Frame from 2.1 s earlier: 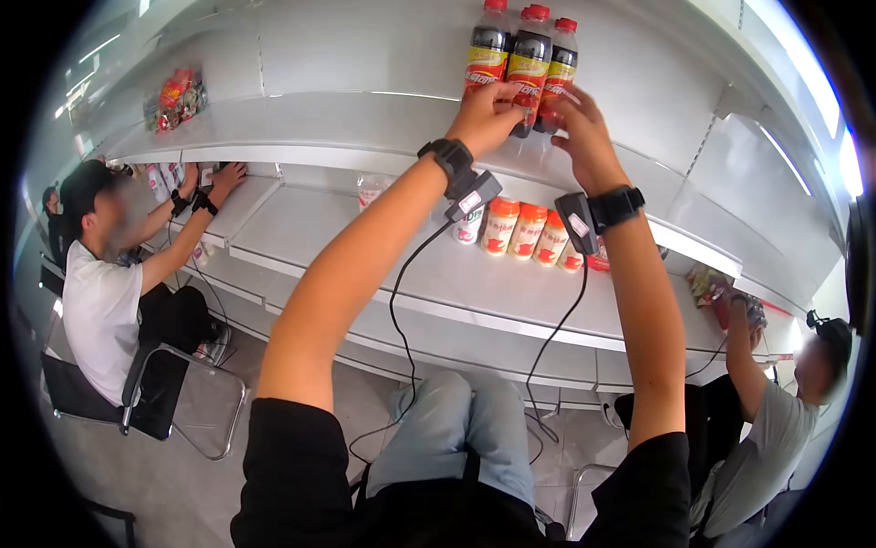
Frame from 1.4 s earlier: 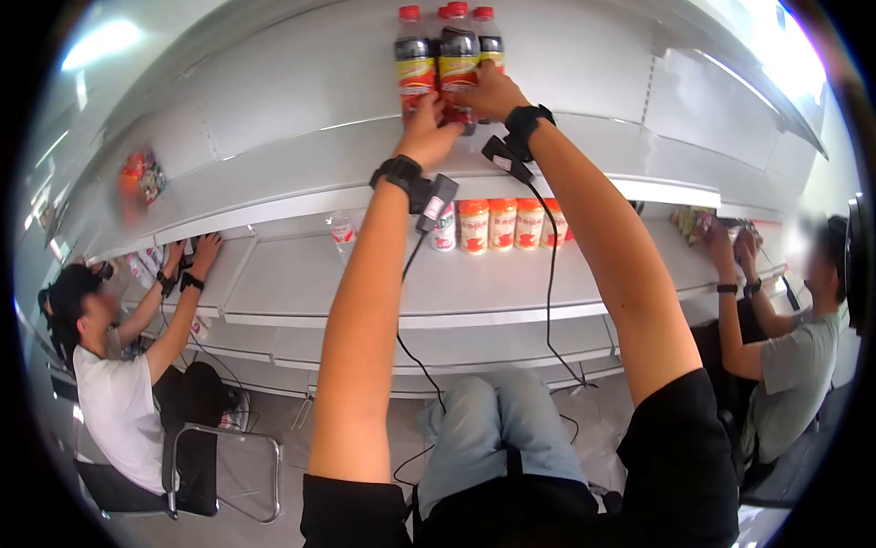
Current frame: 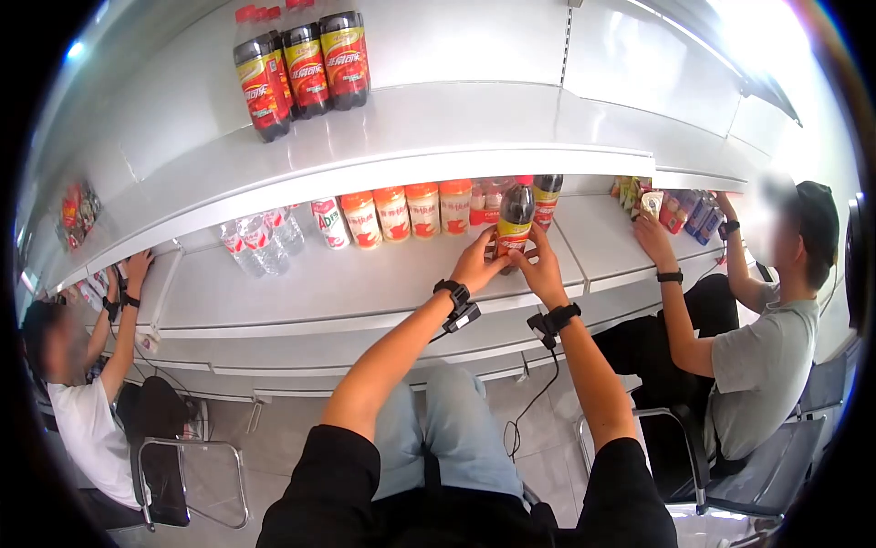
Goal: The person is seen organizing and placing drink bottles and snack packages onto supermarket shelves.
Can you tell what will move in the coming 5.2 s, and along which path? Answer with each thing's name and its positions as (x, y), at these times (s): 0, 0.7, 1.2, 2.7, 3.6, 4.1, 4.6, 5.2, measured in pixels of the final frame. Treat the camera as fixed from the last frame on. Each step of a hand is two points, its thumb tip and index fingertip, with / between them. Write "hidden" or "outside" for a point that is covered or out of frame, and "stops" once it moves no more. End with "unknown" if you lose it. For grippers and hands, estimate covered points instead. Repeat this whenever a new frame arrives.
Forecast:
cola bottle with red cap: (260, 79) (260, 79) (260, 79) (291, 181) (491, 215) stops
left hand: (511, 259)/(497, 225) (505, 231)/(494, 223) (507, 250)/(499, 236) (283, 271)/(262, 193) (487, 242)/(473, 221) (485, 232)/(475, 229) (482, 274)/(480, 264) (221, 88)/(228, 79)
right hand: (513, 254)/(530, 221) (516, 242)/(524, 227) (514, 245)/(516, 239) (305, 273)/(323, 186) (493, 246)/(507, 222) (495, 249)/(500, 229) (495, 252)/(493, 247) (297, 63)/(305, 44)

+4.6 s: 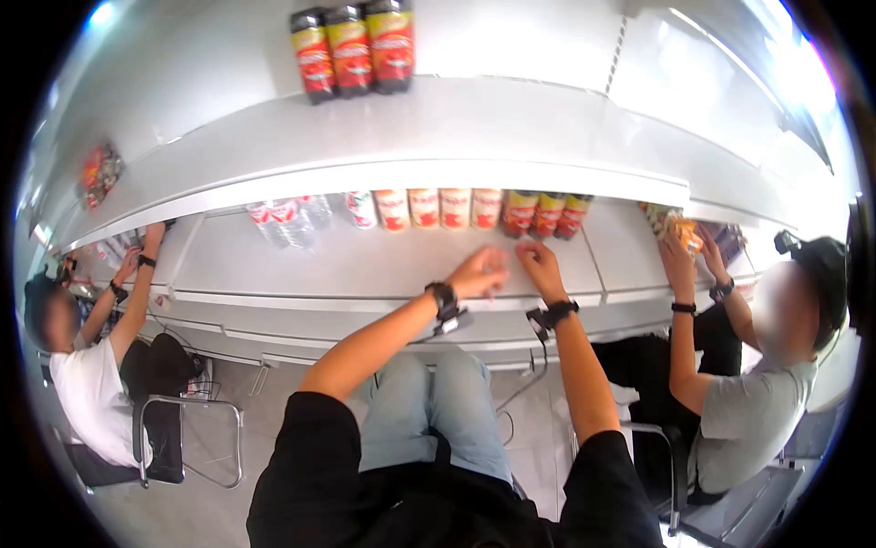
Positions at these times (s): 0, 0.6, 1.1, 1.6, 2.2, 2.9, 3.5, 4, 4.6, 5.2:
cola bottle with red cap: (313, 56) (313, 56) (316, 46) (235, 142) (469, 240) (476, 220) stops
left hand: (506, 274)/(505, 263) (259, 67)/(267, 55) (323, 53)/(319, 44) (230, 191)/(234, 139) (473, 270)/(459, 229) (484, 243)/(464, 215) (484, 244)/(464, 218) stops
right hand: (521, 252)/(519, 247) (346, 52)/(355, 30) (376, 40)/(407, 25) (525, 192)/(505, 175) (520, 271)/(528, 252) (545, 176)/(552, 165) (530, 185)/(533, 171) (554, 186)/(560, 173) (565, 181)/(563, 173) (562, 189)/(563, 176)

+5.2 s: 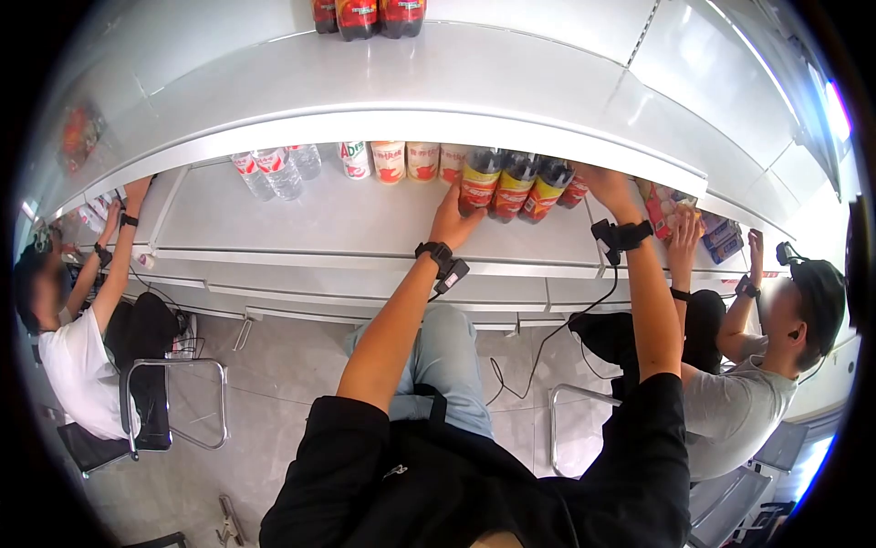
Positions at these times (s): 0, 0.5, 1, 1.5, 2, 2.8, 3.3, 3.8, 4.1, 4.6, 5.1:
cola bottle with red cap: (546, 190) (546, 189) (546, 189) (540, 190) (526, 188) (442, 180) (434, 173) (440, 173) (450, 174) stops
cola bottle with red cap: (513, 186) (513, 186) (513, 186) (507, 183) (498, 182) (411, 174) (400, 168) (403, 169) (413, 169) stops
cola bottle with red cap: (479, 181) (481, 181) (480, 181) (472, 178) (465, 181) (377, 182) (365, 175) (367, 169) (377, 169) stops
cola bottle with red cap: (574, 190) (576, 185) (574, 191) (572, 194) (558, 199) (473, 191) (469, 184) (484, 173) stops
left hand: (483, 211)/(462, 173) (486, 209)/(464, 176) (486, 210)/(466, 178) (492, 203)/(461, 171) (489, 196)/(479, 165) (413, 201)/(396, 173) (403, 195)/(379, 167) (385, 188)/(363, 165) (393, 193)/(375, 170) stops
right hand: (576, 158)/(578, 144) (585, 161)/(592, 148) (565, 197)/(582, 173) (547, 206)/(567, 185) (559, 200)/(555, 188) (457, 207)/(466, 190) (447, 198)/(473, 180) (472, 197)/(500, 185) (469, 198)/(499, 184) (459, 195)/(506, 174) (458, 193)/(504, 173)

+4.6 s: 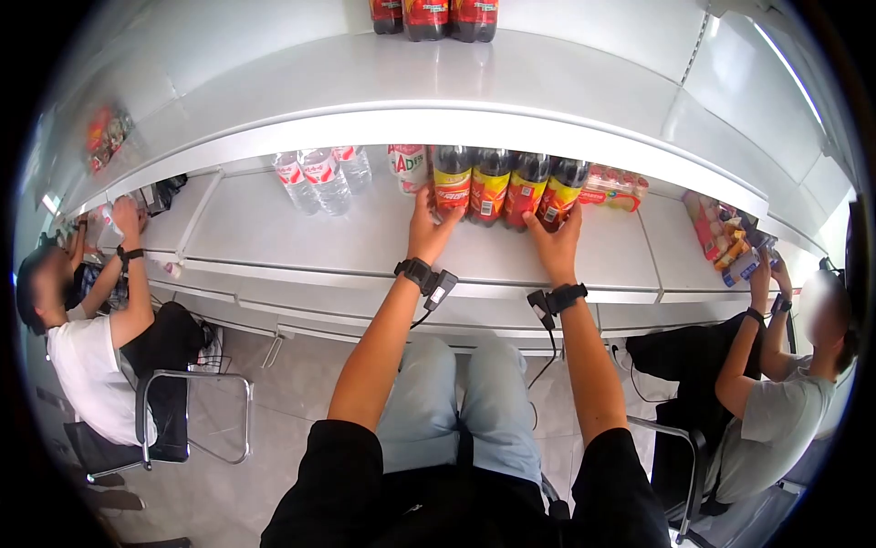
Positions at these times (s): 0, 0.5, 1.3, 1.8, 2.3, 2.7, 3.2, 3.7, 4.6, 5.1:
cola bottle with red cap: (452, 181) (450, 181) (434, 186) stops
cola bottle with red cap: (426, 18) (426, 18) (426, 18) (426, 18) (426, 18) outside outside (450, 185) (476, 201) (470, 188)
left hand: (460, 209)/(435, 182) (458, 209)/(437, 183) (458, 248)/(437, 210) unknown
right hand: (527, 216)/(573, 195) (525, 214)/(570, 195) (524, 248)/(567, 215) unknown

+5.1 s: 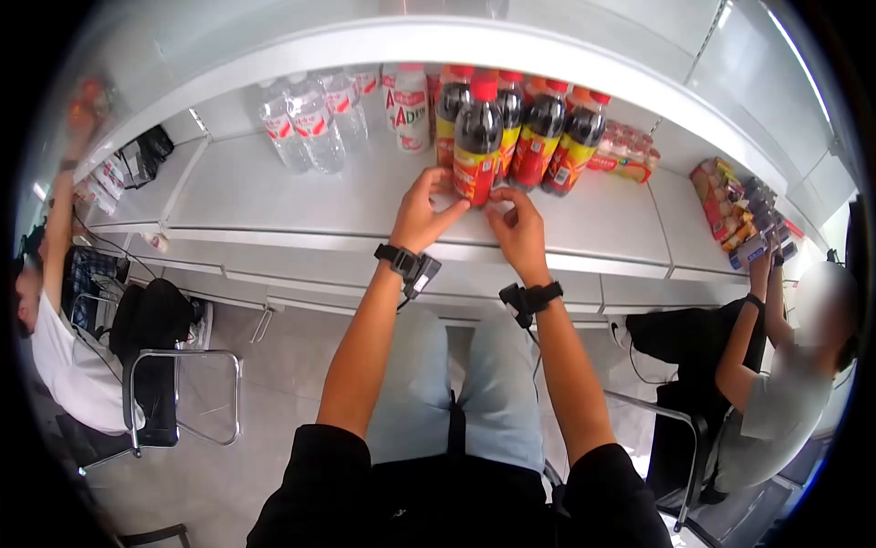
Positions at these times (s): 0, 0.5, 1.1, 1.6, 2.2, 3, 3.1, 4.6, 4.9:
cola bottle with red cap: outside outside outside outside outside outside outside (549, 185) (541, 168)
left hand: (465, 203)/(450, 174) (466, 200)/(448, 174) outside/(411, 79) outside outside outside outside (524, 226)/(517, 179) (507, 223)/(502, 203)
right hand: (491, 213)/(497, 194) (493, 209)/(494, 195) outside outside outside outside outside (539, 224)/(558, 190) (534, 224)/(550, 206)

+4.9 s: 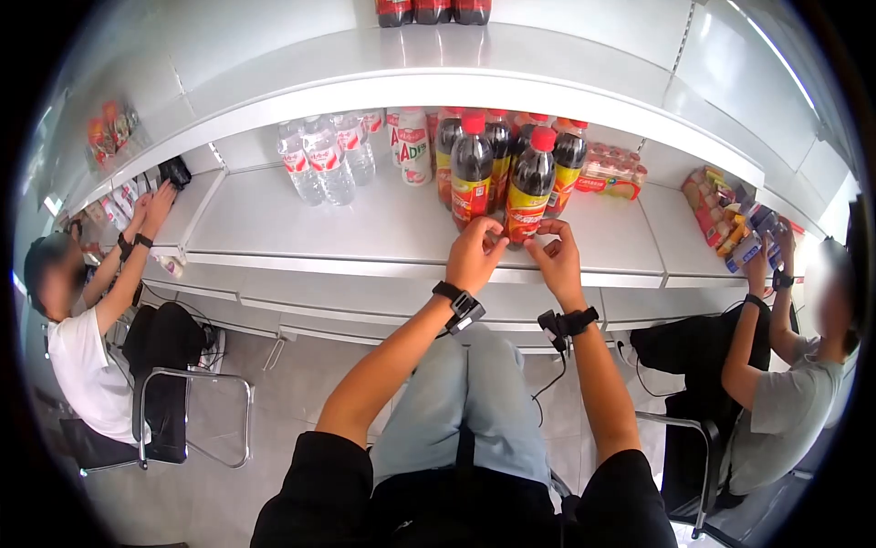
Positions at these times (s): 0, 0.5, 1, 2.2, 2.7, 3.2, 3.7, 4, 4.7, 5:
cola bottle with red cap: (472, 11) (472, 11) (472, 11) (472, 11) outside outside outside outside outside outside
left hand: (503, 244)/(497, 225) (502, 246)/(503, 226) (505, 284)/(519, 275) outside outside outside outside outside outside outside
right hand: (527, 243)/(541, 226) (518, 233)/(534, 240) (519, 263)/(532, 264) outside outside outside outside outside outside outside

